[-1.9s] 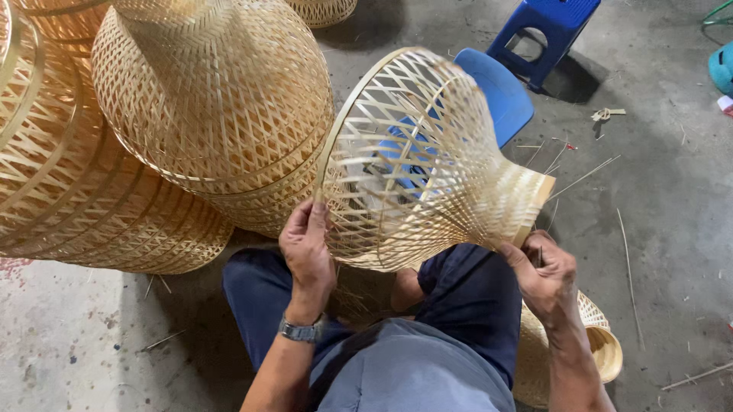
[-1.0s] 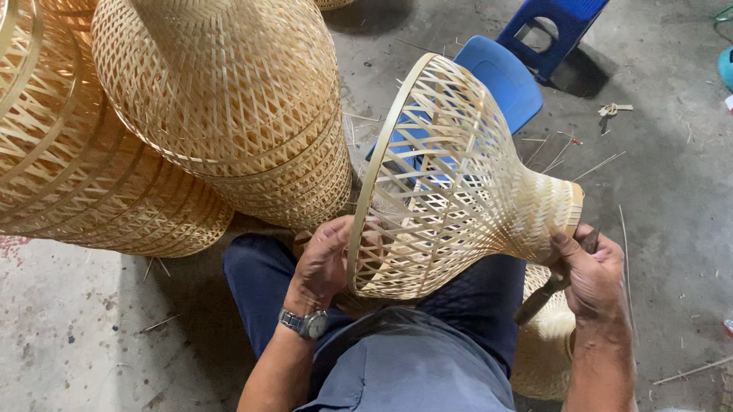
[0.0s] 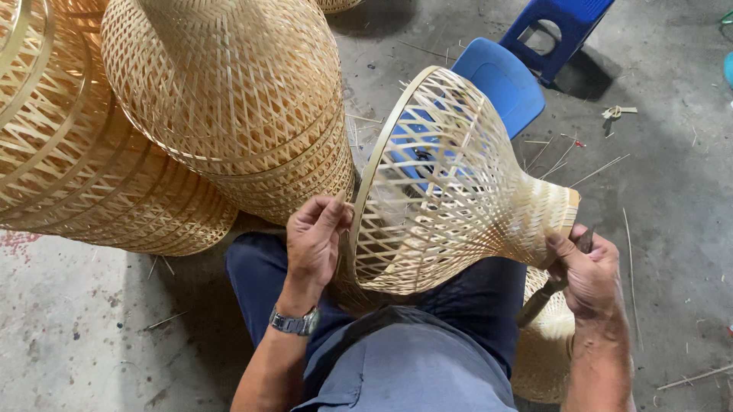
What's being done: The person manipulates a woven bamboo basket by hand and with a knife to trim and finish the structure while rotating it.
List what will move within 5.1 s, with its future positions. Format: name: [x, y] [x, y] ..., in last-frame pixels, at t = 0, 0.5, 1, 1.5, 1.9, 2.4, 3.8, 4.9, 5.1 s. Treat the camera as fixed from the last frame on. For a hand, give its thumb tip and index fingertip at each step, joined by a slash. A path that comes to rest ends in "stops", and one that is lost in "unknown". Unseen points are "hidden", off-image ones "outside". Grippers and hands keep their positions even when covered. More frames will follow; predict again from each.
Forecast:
woven bamboo basket with narrow neck: [456, 187] [452, 197] [452, 202] [458, 199] [469, 173] [464, 179] [462, 188] [456, 182] [453, 188]
knife with long wooden handle: [555, 278] [559, 273] [559, 275] [565, 275] [568, 270] [563, 275] stops
left hand: [333, 204]/[341, 206] [312, 172]/[319, 183] [323, 159]/[330, 168] [315, 176]/[311, 157] [369, 188]/[376, 169] [370, 189]/[372, 177] [363, 203]/[369, 180] [353, 204]/[356, 189] [354, 204]/[356, 188]
right hand: [554, 235]/[549, 233] [544, 239]/[536, 233] [547, 243]/[541, 234] [557, 237]/[552, 233] [558, 246]/[551, 241] [550, 253]/[542, 245] [545, 251]/[541, 249] [540, 256]/[533, 244] [535, 261]/[529, 250]

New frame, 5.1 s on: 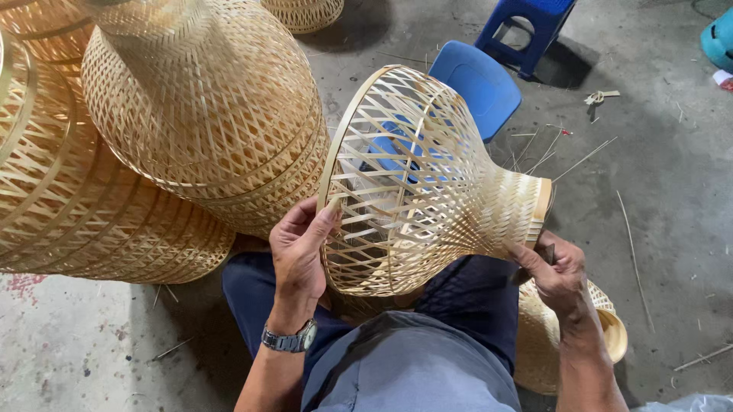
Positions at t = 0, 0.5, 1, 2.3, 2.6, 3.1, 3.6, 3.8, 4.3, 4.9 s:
woven bamboo basket with narrow neck: [426, 185] [422, 176] [416, 168] [417, 173] [421, 173] [420, 174] [419, 177] [417, 179] [423, 141] [410, 155]
knife with long wooden handle: [543, 259] [534, 255] [533, 244] [535, 246] [541, 247] [538, 250] [538, 250] [538, 252] [558, 236] [559, 192]
left hand: [328, 211]/[330, 195] [329, 225]/[329, 206] [325, 232]/[322, 198] [322, 212]/[332, 197] [322, 208]/[334, 187] [319, 210]/[332, 191] [325, 196]/[327, 179] [325, 199]/[326, 180] [303, 206]/[311, 183] [311, 186]/[316, 188]
right hand: [516, 248]/[510, 238] [515, 231]/[509, 231] [513, 223]/[508, 227] [508, 233]/[505, 229] [513, 236]/[513, 234] [510, 238]/[508, 233] [509, 239]/[506, 233] [505, 240]/[505, 239] [521, 221]/[523, 212] [522, 188]/[533, 187]

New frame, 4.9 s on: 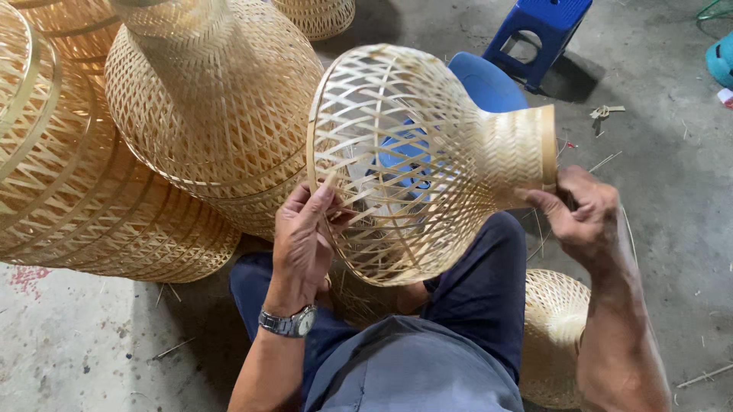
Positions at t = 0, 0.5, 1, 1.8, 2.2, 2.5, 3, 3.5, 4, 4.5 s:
woven bamboo basket with narrow neck: [421, 160] [444, 207] [453, 230] [393, 184] [387, 188] [409, 204] [401, 204] [407, 228] [411, 207] [389, 228]
knife with long wooden handle: [567, 201] [584, 223] [581, 242] [525, 287] [547, 280] [576, 212] [549, 180] [572, 185] [615, 216] [570, 240]
left hand: [324, 186]/[329, 188] [355, 226]/[370, 217] [379, 240]/[395, 229] [332, 199]/[352, 178] [314, 221]/[340, 196] [337, 236]/[367, 217] [316, 227]/[336, 216] [311, 243]/[328, 233] [337, 278]/[352, 241] [306, 278]/[326, 250]
right hand: [530, 197]/[541, 197] [551, 220]/[553, 216] [551, 236]/[550, 227] [529, 254]/[520, 247] [539, 246]/[526, 236] [546, 201]/[576, 163] [510, 178]/[515, 168] [528, 180]/[548, 169] [564, 199]/[591, 196] [527, 224]/[547, 214]

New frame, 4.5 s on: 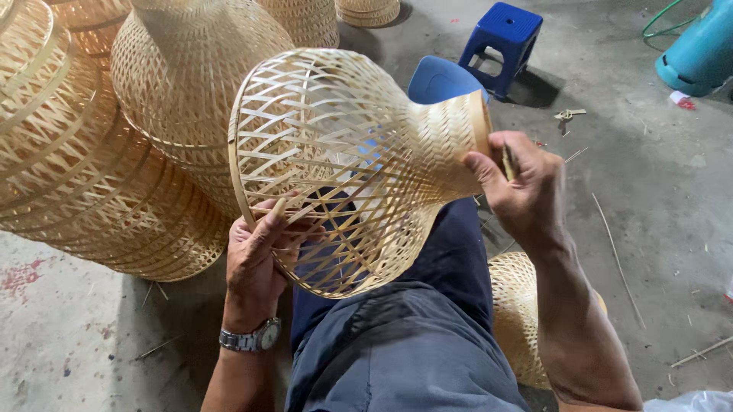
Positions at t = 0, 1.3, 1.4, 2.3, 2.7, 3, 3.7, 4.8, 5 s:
woven bamboo basket with narrow neck: [349, 166] [328, 182] [334, 181] [332, 179] [322, 180] [331, 182] [324, 183] [351, 179] [353, 179]
knife with long wooden handle: [507, 164] [422, 229] [421, 228] [432, 226] [478, 189] [484, 193] [473, 191] [434, 286] [437, 289]
left hand: [275, 217]/[295, 197] [267, 226]/[282, 209] [273, 226]/[288, 208] [265, 222]/[282, 205] [252, 223]/[269, 203] [261, 228]/[278, 209] [282, 218]/[294, 206] [321, 226]/[330, 213] [324, 227]/[333, 213]
right hand: [469, 153]/[486, 145] [378, 229]/[375, 209] [376, 228]/[374, 215] [395, 216]/[383, 206] [441, 181]/[462, 152] [449, 179]/[452, 171] [444, 168]/[467, 151] [390, 247]/[386, 248] [391, 249]/[384, 249]

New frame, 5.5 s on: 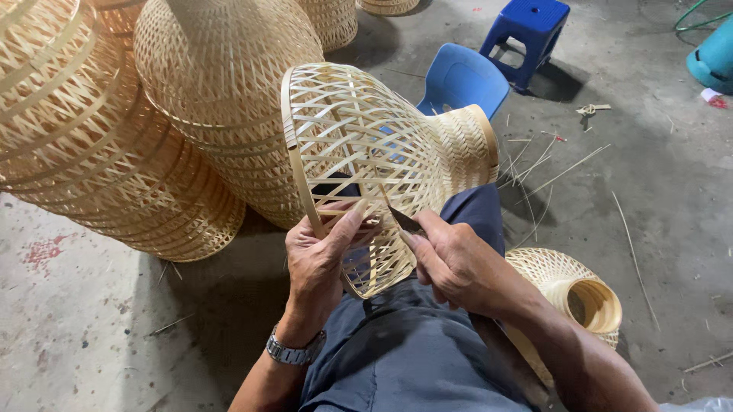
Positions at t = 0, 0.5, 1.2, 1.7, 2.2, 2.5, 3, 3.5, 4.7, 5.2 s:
knife with long wooden handle: [456, 286] [463, 299] [473, 306] [485, 295] [481, 249] [489, 271] [478, 277] [478, 277] [484, 270] [485, 255]
right hand: [410, 236]/[418, 250] [406, 239]/[416, 251] [405, 235]/[419, 252] [406, 231]/[418, 244] [427, 231]/[408, 218] [420, 255]/[429, 210] [411, 256]/[426, 196] [414, 253]/[428, 194] [414, 245]/[427, 186] [421, 240]/[396, 197]

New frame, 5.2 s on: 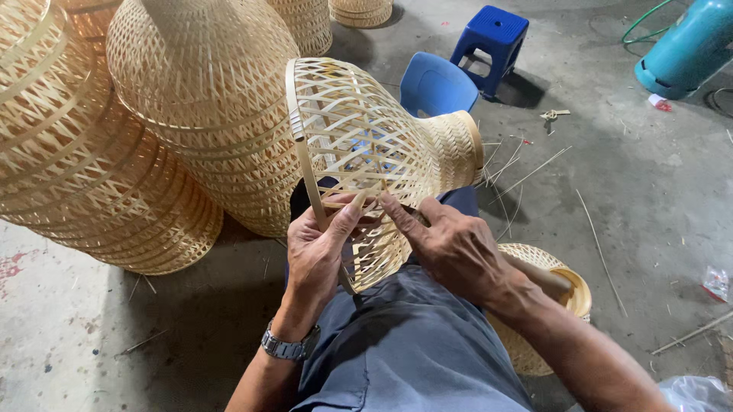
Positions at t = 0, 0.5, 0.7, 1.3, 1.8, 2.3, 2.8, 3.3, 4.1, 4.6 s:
woven bamboo basket with narrow neck: [373, 164] [371, 166] [373, 164] [372, 168] [383, 163] [383, 165] [381, 165] [388, 179] [398, 177] [377, 164]
knife with long wooden handle: [475, 246] [506, 229] [493, 239] [480, 243] [477, 235] [458, 236] [451, 231] [512, 166] [535, 172] [472, 246]
left hand: [352, 208]/[363, 196] [348, 209]/[359, 197] [348, 208]/[359, 198] [333, 202]/[342, 193] [309, 168]/[319, 170] [303, 156]/[313, 160] [302, 151]/[314, 155] [318, 162]/[330, 163] [317, 167]/[326, 168] [286, 161]/[290, 155]
right hand: [413, 235]/[389, 193] [446, 216]/[409, 186] [430, 223]/[412, 187] [430, 222]/[426, 180] [432, 225]/[437, 154] [415, 233]/[404, 170] [401, 238]/[380, 192] [434, 168]/[437, 168] [500, 160]/[514, 124] [439, 229]/[435, 190]

